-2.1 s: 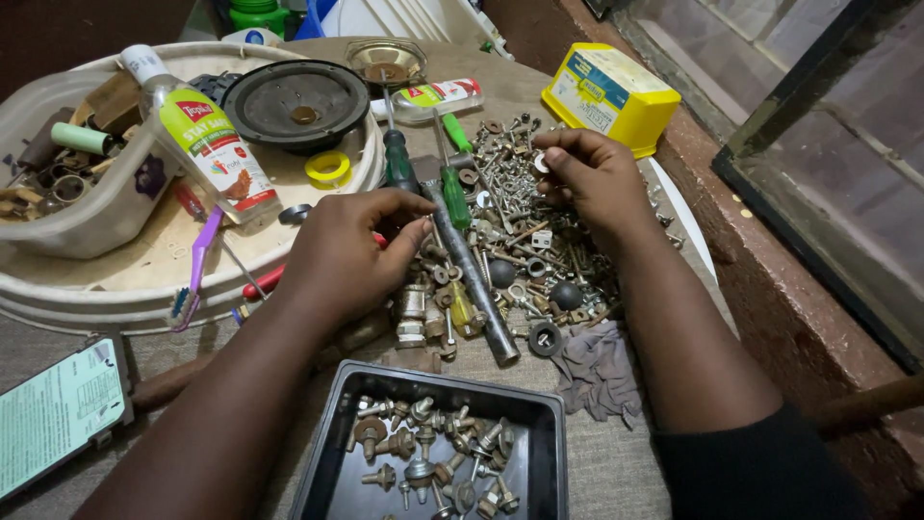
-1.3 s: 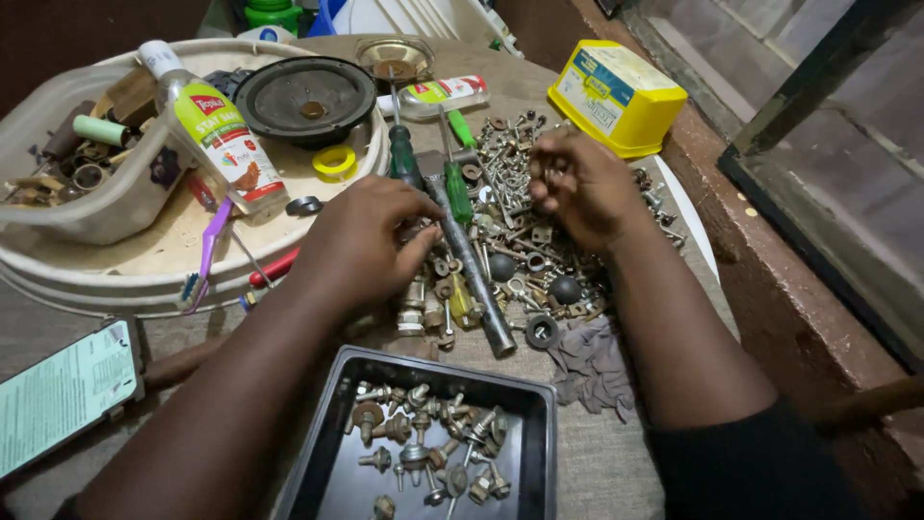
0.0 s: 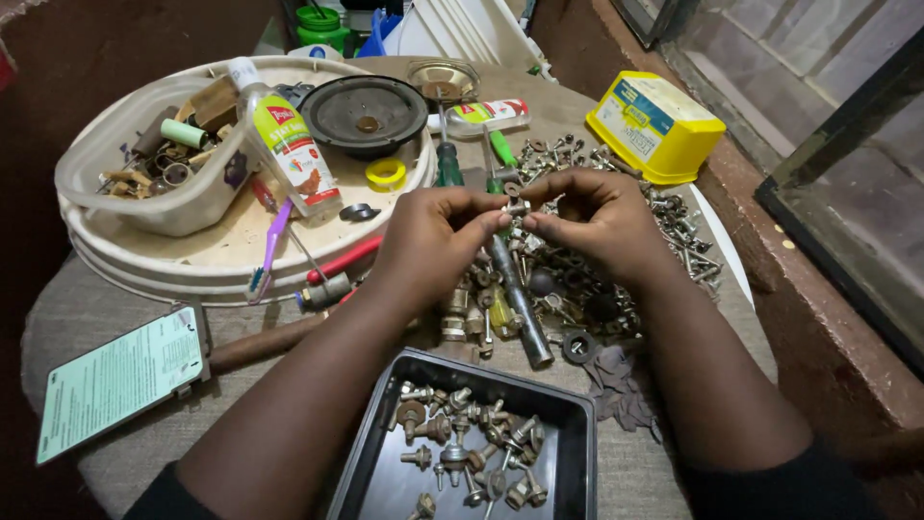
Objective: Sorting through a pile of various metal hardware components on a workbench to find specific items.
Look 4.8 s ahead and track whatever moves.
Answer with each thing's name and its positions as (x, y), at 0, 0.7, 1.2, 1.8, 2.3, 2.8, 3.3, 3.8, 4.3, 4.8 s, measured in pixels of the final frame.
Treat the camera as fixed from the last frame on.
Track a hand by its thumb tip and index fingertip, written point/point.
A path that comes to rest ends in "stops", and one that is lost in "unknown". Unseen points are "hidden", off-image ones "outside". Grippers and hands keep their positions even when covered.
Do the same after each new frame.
left hand: (505, 215)/(509, 207) (497, 218)/(503, 209) (482, 235)/(486, 225) (474, 250)/(472, 249) (488, 275)/(481, 272) (489, 254)/(501, 240) (495, 264)/(512, 253) (498, 261)/(514, 251) stops
right hand: (524, 224)/(522, 197) (527, 209)/(525, 207) (576, 214)/(577, 195) (601, 194)/(614, 193) (589, 190)/(585, 192) (651, 180)/(664, 154) (654, 181)/(661, 177) (664, 181)/(670, 172) (634, 225)/(607, 205) (635, 209)/(623, 186)

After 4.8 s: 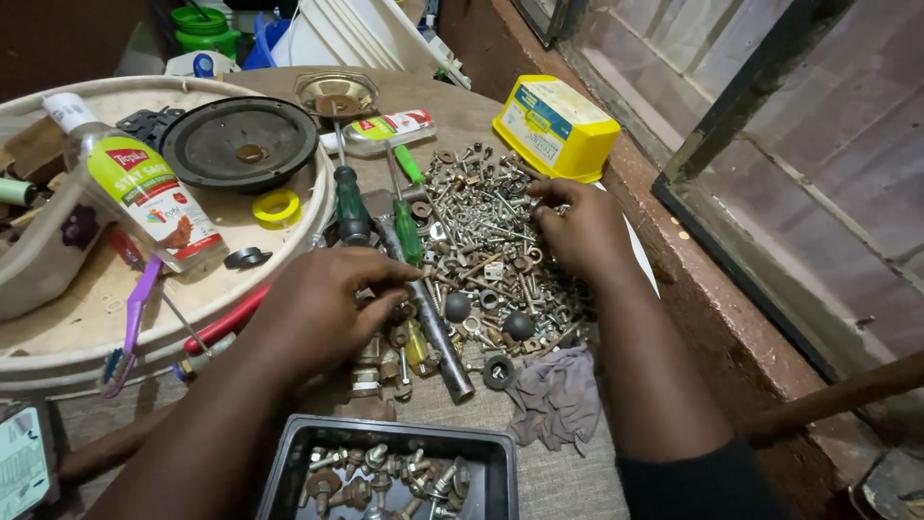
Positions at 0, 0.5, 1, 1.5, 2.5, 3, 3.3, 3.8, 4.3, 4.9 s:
small thin metal washer: hidden hidden (527, 181) hidden hidden (415, 266) (420, 259) (413, 254) hidden hidden
left hand: (401, 296)/(419, 277) (402, 296)/(418, 278) (407, 303)/(420, 291) (417, 264)/(423, 246) (417, 281)/(414, 267) (412, 285)/(411, 240) (406, 268)/(406, 232) (402, 257)/(408, 243) (409, 272)/(417, 245) (392, 250)/(385, 225)
right hand: (543, 219)/(529, 196) (534, 233)/(516, 213) (529, 195)/(529, 175) (416, 255)/(412, 251) (422, 266)/(409, 265) (421, 262)/(412, 253) (422, 256)/(412, 248) (421, 262)/(414, 246) (416, 259)/(413, 253) (405, 332)/(395, 315)

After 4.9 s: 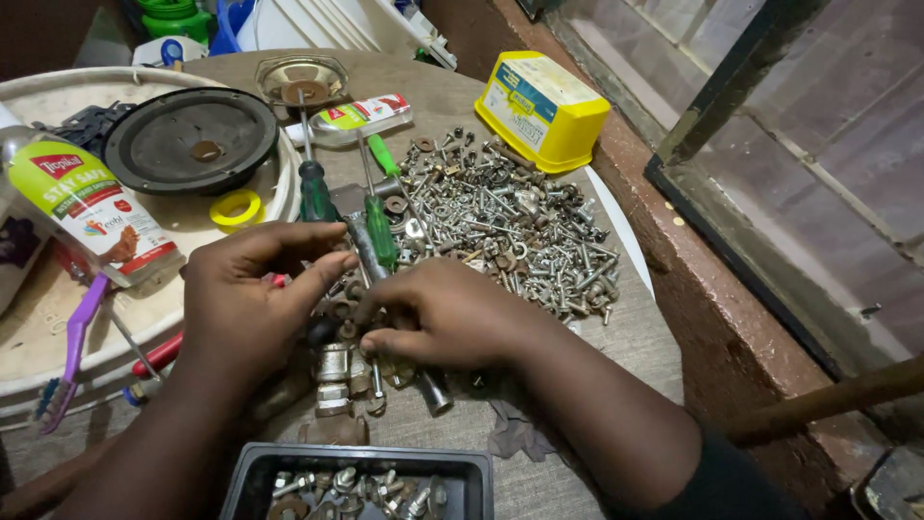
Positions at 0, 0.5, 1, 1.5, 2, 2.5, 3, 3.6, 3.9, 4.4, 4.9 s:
left hand: (350, 257)/(340, 229) (365, 274)/(351, 266) (366, 280)/(369, 254) (356, 282)/(369, 261) (353, 281)/(366, 260) (357, 278)/(367, 260) (356, 282)/(369, 262) (360, 281)/(370, 261) stops
right hand: (366, 346)/(358, 325) (363, 355)/(394, 335) (493, 125)/(468, 114) (451, 192)/(428, 177) (452, 192)/(441, 188) (449, 193)/(443, 188) (448, 194)/(441, 189) (457, 198)/(444, 182) (473, 166)/(457, 151) (484, 155)/(469, 132) (484, 187)/(461, 180)

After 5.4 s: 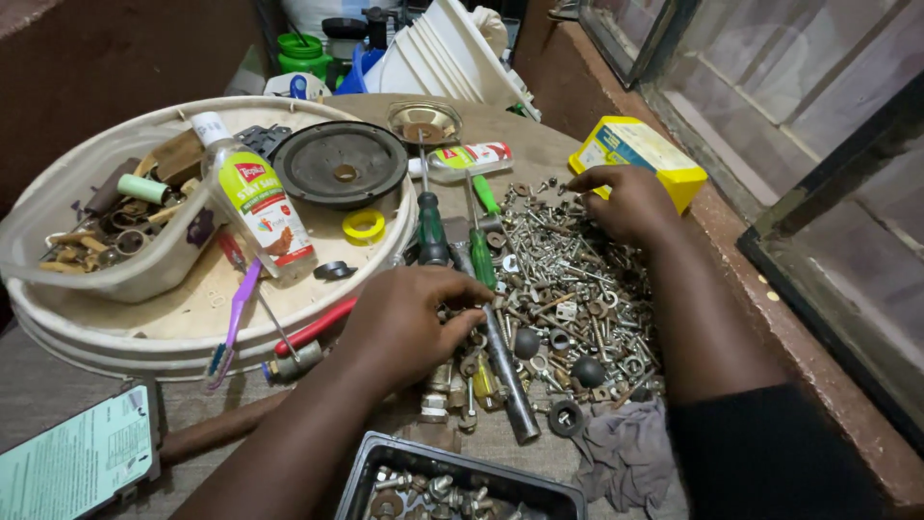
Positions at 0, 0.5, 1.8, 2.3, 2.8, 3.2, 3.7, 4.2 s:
left hand: (482, 314)/(491, 295) (481, 316)/(488, 298) (482, 319)/(490, 300) (482, 317)/(491, 299) (480, 319)/(492, 301) (487, 339)/(498, 322) (478, 273)/(480, 256) (477, 278)/(490, 268)
right hand: (588, 199)/(573, 188) (589, 197)/(571, 183) (570, 202)/(563, 191) (571, 212)/(561, 205) (563, 214)/(560, 205) (551, 199)/(542, 184) (496, 272)/(494, 243) (494, 255)/(486, 270)

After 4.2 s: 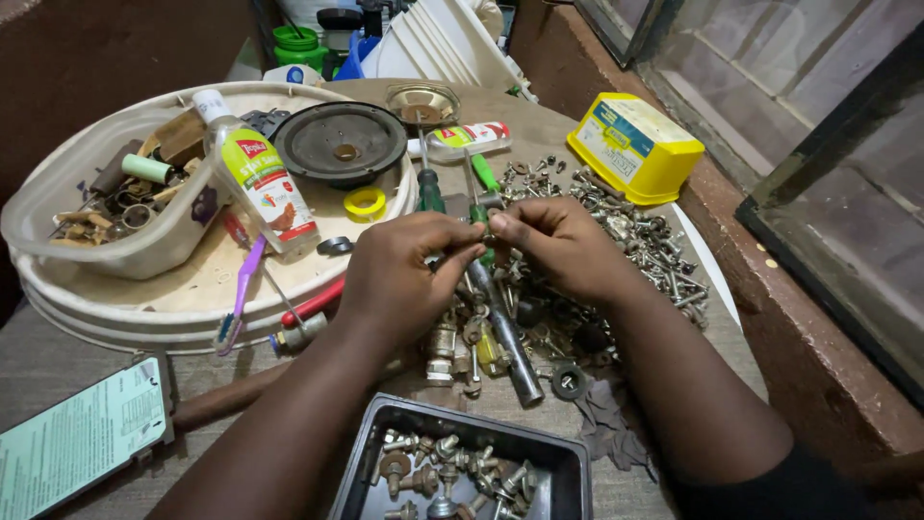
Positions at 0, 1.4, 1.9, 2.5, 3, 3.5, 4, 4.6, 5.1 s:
left hand: (477, 247)/(490, 236) (473, 238)/(478, 221) (476, 240)/(482, 227) (476, 240)/(485, 227) (480, 239)/(488, 228) (482, 245)/(490, 231) (476, 245)/(488, 233) (476, 242)/(484, 232) (470, 239)/(477, 229)
right hand: (493, 225)/(486, 241) (492, 248)/(489, 228) (494, 242)/(490, 238) (502, 234)/(500, 220) (505, 212)/(495, 239) (496, 215)/(493, 252) (491, 240)/(489, 245) (493, 217)/(495, 255) (484, 233)/(479, 240)

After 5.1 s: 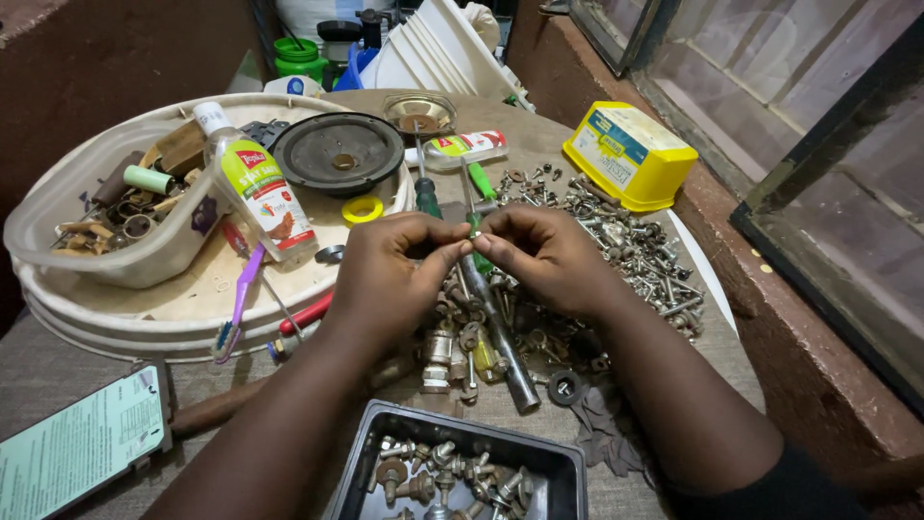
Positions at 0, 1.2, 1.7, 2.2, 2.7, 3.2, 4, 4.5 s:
right hand: (476, 239)/(472, 246) (475, 242)/(471, 236) (476, 232)/(466, 223) (475, 236)/(461, 225) (487, 216)/(471, 242) (478, 238)/(475, 227) (486, 226)/(495, 265) (480, 213)/(482, 252)

